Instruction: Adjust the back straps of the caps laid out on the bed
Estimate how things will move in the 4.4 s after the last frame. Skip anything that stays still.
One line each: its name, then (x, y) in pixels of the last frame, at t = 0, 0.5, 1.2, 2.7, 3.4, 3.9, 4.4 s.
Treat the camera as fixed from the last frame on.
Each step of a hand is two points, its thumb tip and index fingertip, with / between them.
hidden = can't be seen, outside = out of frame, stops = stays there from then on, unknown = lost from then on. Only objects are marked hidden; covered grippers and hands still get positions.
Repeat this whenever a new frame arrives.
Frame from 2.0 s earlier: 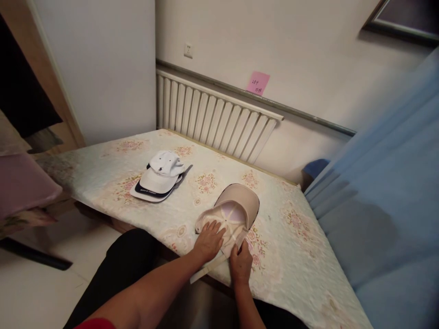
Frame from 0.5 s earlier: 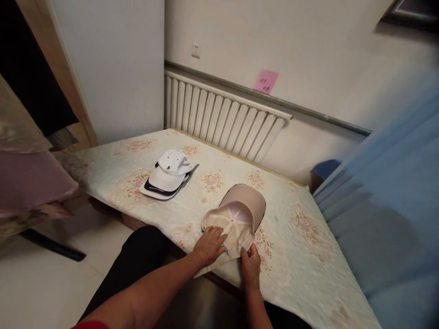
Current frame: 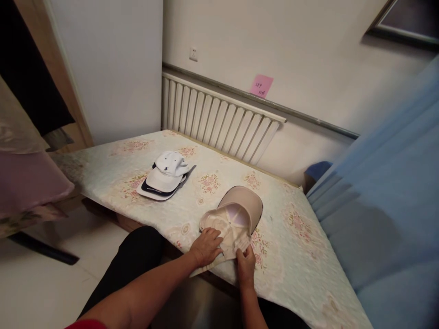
beige baseball cap: (232, 219) (233, 219) (235, 220) (240, 219) stops
left hand: (223, 251)/(223, 241) (222, 250)/(221, 243) (219, 246)/(219, 243) (221, 241)/(221, 243) (219, 246)/(219, 246) stops

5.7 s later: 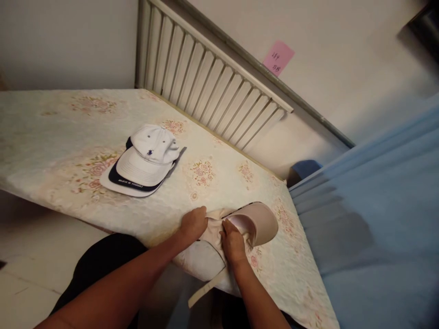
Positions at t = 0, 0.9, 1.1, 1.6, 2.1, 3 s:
beige baseball cap: (242, 226) (239, 229) (240, 229) (236, 233) (233, 234) (230, 236)
right hand: (224, 232)/(222, 221) (221, 235)/(214, 221) (222, 234)/(215, 222) (203, 232)/(202, 224) (215, 238)/(215, 227) (233, 243)/(230, 241)

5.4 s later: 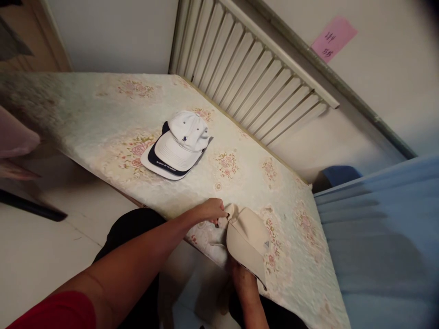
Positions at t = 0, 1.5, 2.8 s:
beige baseball cap: (245, 238) (265, 226) (244, 222)
left hand: (225, 216)/(222, 215) (242, 211)/(239, 211) (239, 203)/(239, 203)

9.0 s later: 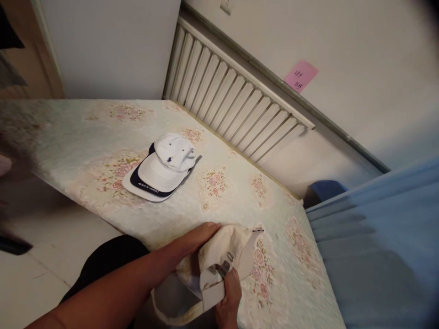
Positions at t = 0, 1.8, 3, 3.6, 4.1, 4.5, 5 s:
left hand: (223, 224)/(225, 234) (222, 226)/(226, 234) (222, 225)/(226, 234) (221, 228)/(223, 236) (215, 230)/(220, 231) (218, 240)/(221, 238) (219, 246)/(220, 244)
right hand: (218, 282)/(219, 269) (217, 282)/(218, 270) (216, 282)/(219, 269) (216, 281)/(218, 268) (214, 279)/(217, 272) (216, 279)/(216, 276) (216, 279)/(216, 279)

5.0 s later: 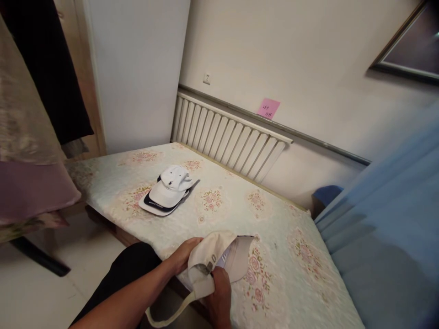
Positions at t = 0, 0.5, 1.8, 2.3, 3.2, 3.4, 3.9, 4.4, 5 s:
beige baseball cap: (219, 260) (219, 258) (220, 258) (219, 255) (221, 257) (223, 259) (228, 262) (228, 272) (233, 283)
left hand: (206, 242)/(209, 244) (203, 241)/(207, 242) (202, 240)/(205, 241) (204, 243)/(207, 243) (203, 255)/(204, 257) (196, 245)/(198, 242) (219, 265)/(222, 266) (220, 252)/(221, 254) (224, 266)/(223, 264)
right hand: (208, 276)/(208, 276) (206, 278)/(209, 277) (205, 278)/(209, 277) (207, 277)/(205, 267) (209, 286)/(202, 280) (209, 289)/(203, 287) (212, 294)/(203, 297) (242, 281)/(236, 288) (251, 277)/(248, 277)

